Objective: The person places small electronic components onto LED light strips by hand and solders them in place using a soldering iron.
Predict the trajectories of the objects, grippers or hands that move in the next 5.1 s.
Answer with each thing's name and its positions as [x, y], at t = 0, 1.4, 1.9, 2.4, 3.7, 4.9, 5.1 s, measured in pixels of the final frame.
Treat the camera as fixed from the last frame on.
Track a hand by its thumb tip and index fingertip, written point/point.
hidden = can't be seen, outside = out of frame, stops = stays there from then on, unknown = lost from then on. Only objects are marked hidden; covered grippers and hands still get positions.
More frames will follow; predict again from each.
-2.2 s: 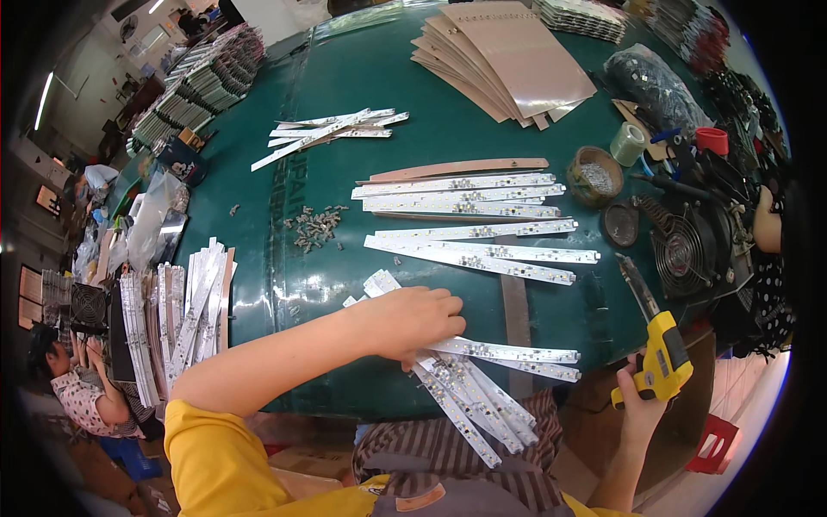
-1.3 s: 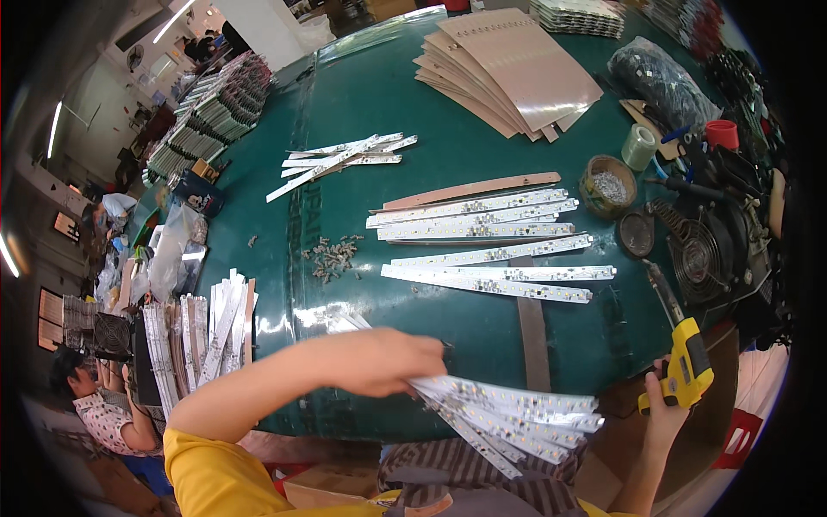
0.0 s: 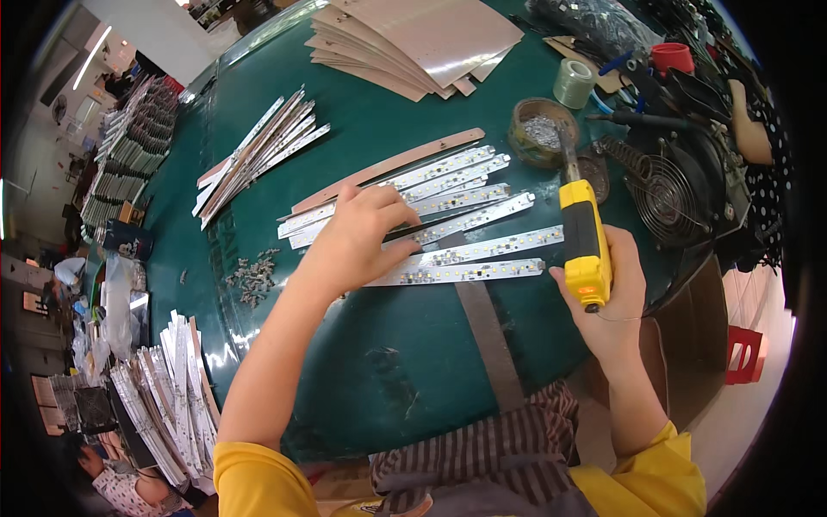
yellow soldering gun: [583, 233] [605, 289] [640, 284] [639, 285] [637, 303] [650, 299] [645, 307]
white LED strip: [446, 229] [456, 286] [445, 288] stops
brown-backed LED strip: [385, 165] [385, 165] [396, 160] [403, 166] hidden hidden hidden
white LED strip: hidden [425, 213] [425, 213] [425, 213] [406, 215] [424, 267] [424, 267]
left hand: [404, 244]/[410, 219] [415, 297]/[426, 279] [399, 240]/[395, 184] [374, 186]/[370, 168] [359, 217]/[393, 180] [339, 314]/[333, 301] [340, 317]/[334, 307]
right hand: [564, 269]/[595, 231] [577, 319]/[600, 292] [596, 312]/[619, 288] [599, 313]/[619, 287] [600, 333]/[619, 303] [584, 355]/[618, 297] [580, 361]/[614, 303]

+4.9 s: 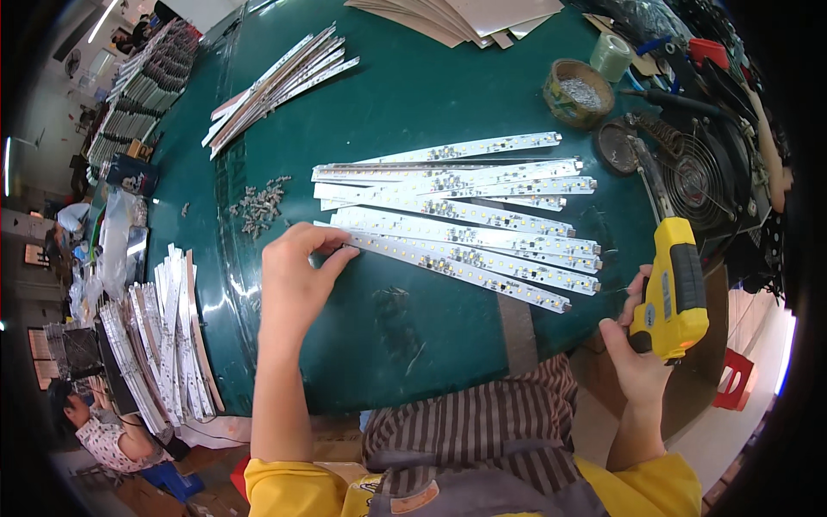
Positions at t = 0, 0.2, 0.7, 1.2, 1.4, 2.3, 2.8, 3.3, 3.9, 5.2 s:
yellow soldering gun: [675, 278] [669, 285] [614, 316] [622, 310] [629, 309] [591, 348] [597, 345] [629, 331] [596, 353] [611, 343]
small electronic component: [349, 246] [357, 247] [365, 272] [363, 274] [365, 267] [515, 382] [523, 388] [534, 378] [512, 372] [522, 380]
left hand: [349, 251]/[344, 236] [349, 255]/[344, 244] [358, 283]/[363, 266] [349, 289]/[343, 269] [361, 281]/[352, 268] [497, 387]/[500, 375] [502, 393]/[510, 385] [514, 386]/[519, 376] [496, 382]/[502, 369] [524, 398]/[521, 366]
right hand: [603, 327]/[643, 270] [598, 333]/[638, 275] [541, 369]/[571, 316] [555, 358]/[576, 312] [560, 356]/[580, 311] [516, 393]/[528, 363] [522, 394]/[531, 372] [539, 385]/[571, 339] [510, 382]/[544, 349] [522, 386]/[535, 365]

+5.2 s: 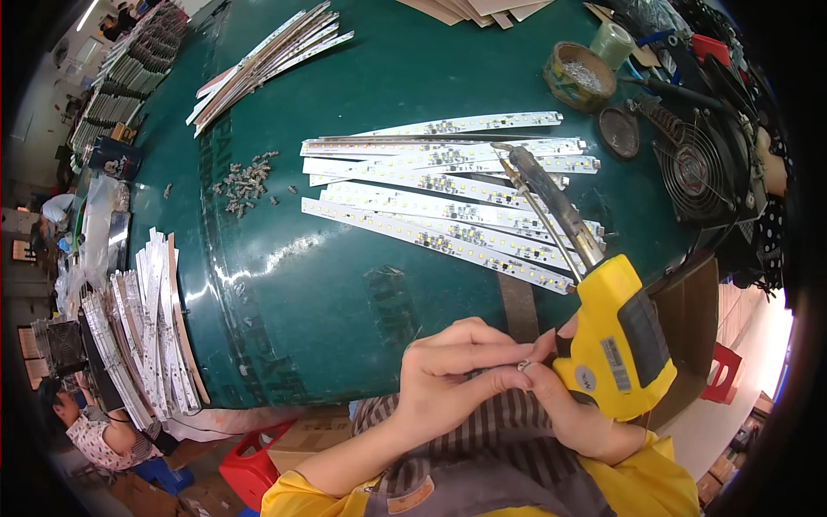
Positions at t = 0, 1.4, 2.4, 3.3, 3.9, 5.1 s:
yellow soldering gun: [618, 326] [591, 358] [605, 330] [594, 366] [591, 367] [604, 367]
small electronic component: [525, 366] [529, 377] [526, 365] [446, 275] [448, 275] [445, 281]
left hand: [526, 385]/[523, 351] [507, 381]/[520, 363] [508, 388]/[519, 371] [431, 289]/[437, 280] [434, 294]/[441, 285] [433, 293]/[436, 288]
right hand: [525, 372]/[538, 350] [518, 394]/[546, 343] [530, 380]/[541, 346] [556, 403]/[559, 376] stops

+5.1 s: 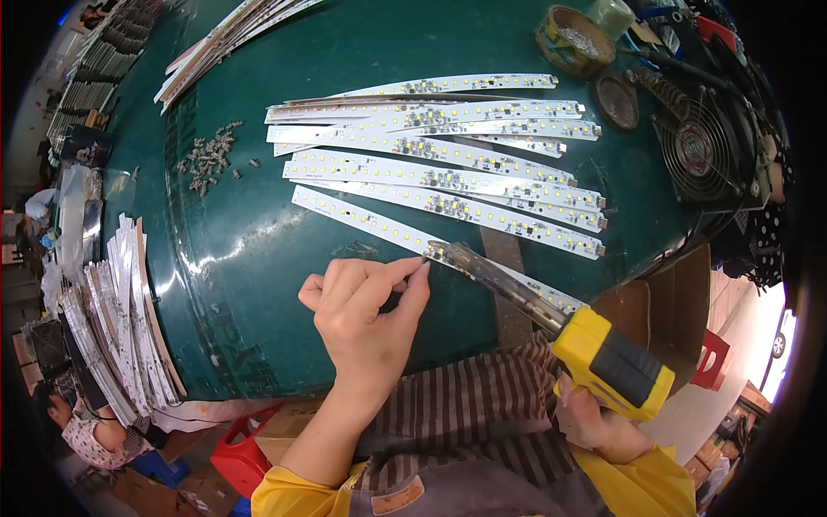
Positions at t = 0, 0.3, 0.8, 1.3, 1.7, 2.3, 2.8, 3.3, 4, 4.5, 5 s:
yellow soldering gun: [602, 357] [587, 353] [636, 335] [630, 315] [617, 336] [613, 339] [643, 315] [638, 317] [632, 320] [612, 309] [592, 291]
white LED strip: [437, 249] [437, 249] [437, 249] [440, 252] [430, 265] [431, 268] [432, 278] stops
small electronic component: [425, 260] [425, 261] [425, 260] [420, 266] [409, 278] [409, 278] [409, 278] [409, 278] [409, 278] hidden hidden
small electronic component: [255, 163] [255, 163] [255, 163] [255, 163] [259, 163] [266, 162] [404, 231] [421, 217] stops
left hand: [413, 273]/[416, 268] [414, 274]/[416, 270] [413, 275]/[412, 267] [414, 276]/[410, 267] [242, 168]/[243, 152] [257, 172]/[255, 164] [382, 236]/[381, 229] [408, 228]/[411, 217] [406, 236]/[416, 220] [409, 233]/[408, 219] [411, 233]/[393, 200]
right hand: [552, 391]/[554, 363] [547, 390]/[550, 362] [588, 376]/[583, 337] [568, 327]/[594, 300] [548, 350]/[569, 327] [543, 359]/[567, 333] [574, 354]/[599, 304] [580, 345]/[593, 307] [574, 344]/[581, 317] [578, 342]/[577, 311] [563, 332]/[568, 292]

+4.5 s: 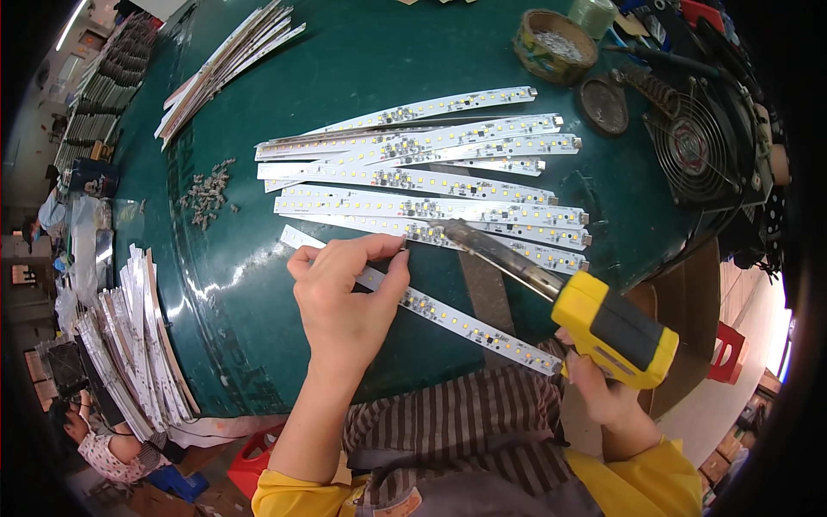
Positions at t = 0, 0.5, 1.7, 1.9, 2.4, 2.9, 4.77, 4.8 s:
yellow soldering gun: [603, 324] [580, 309] [606, 309] [655, 294] [594, 299] [660, 280] [603, 349] [603, 349]
white LED strip: [430, 234] [430, 234] [430, 234] [430, 234] [430, 234] [430, 234] [410, 280] [413, 279]
left hand: [396, 259]/[392, 246] [399, 259]/[377, 229] [398, 261]/[375, 227] [400, 261]/[377, 226] [400, 261]/[378, 223] [401, 262]/[378, 224] [346, 235]/[336, 220] [370, 239]/[357, 221]
right hand: [568, 359]/[567, 328] [550, 351]/[555, 311] [569, 355]/[576, 315] [606, 331]/[603, 287] [569, 347]/[570, 309] [583, 326]/[609, 275] [531, 375]/[567, 332] [530, 377]/[567, 332]

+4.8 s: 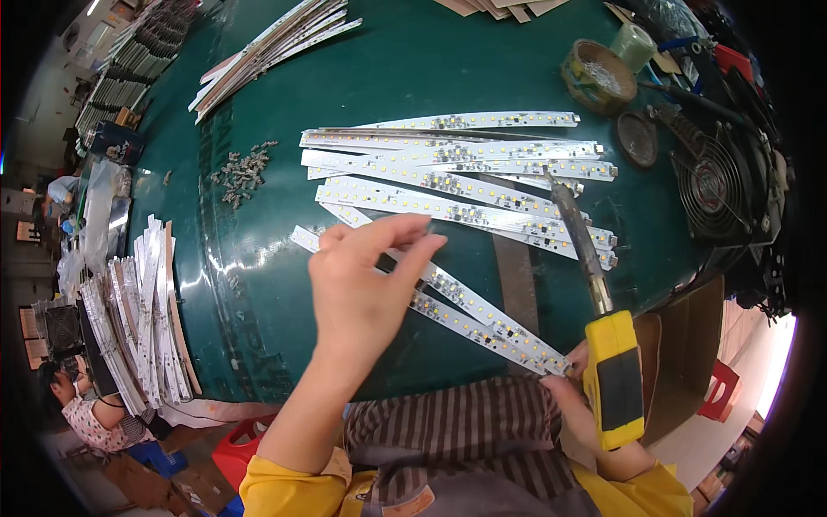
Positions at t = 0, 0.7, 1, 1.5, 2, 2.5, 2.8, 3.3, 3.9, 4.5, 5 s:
yellow soldering gun: [614, 366] [652, 285] [604, 252] [632, 316] [629, 348] [628, 351] [614, 349] [647, 342] [610, 342] [633, 345] [615, 343]
white LED strip: [443, 282] [451, 308] stops
white LED strip: [467, 216] [467, 216] [467, 216] [471, 242] [469, 258] stops
white LED strip: [470, 209] [470, 209] [471, 210] [474, 233] stops
small electronic component: [432, 230] [444, 219] [444, 219] [450, 247] [451, 262] stops
left hand: [411, 238]/[400, 218] [440, 232]/[435, 222] [437, 233]/[433, 221] [440, 258]/[438, 245] [441, 272]/[440, 261] [440, 272]/[441, 264] [440, 273]/[449, 258] [440, 271]/[439, 262] stops
right hand: [543, 387]/[583, 347] [603, 300]/[646, 265] [591, 280]/[622, 239] [602, 322]/[641, 288] [587, 353]/[629, 322] [581, 353]/[626, 319] [574, 357]/[620, 320] [600, 366]/[625, 319] [572, 380]/[576, 348] [589, 384]/[596, 340] [581, 381]/[589, 343]

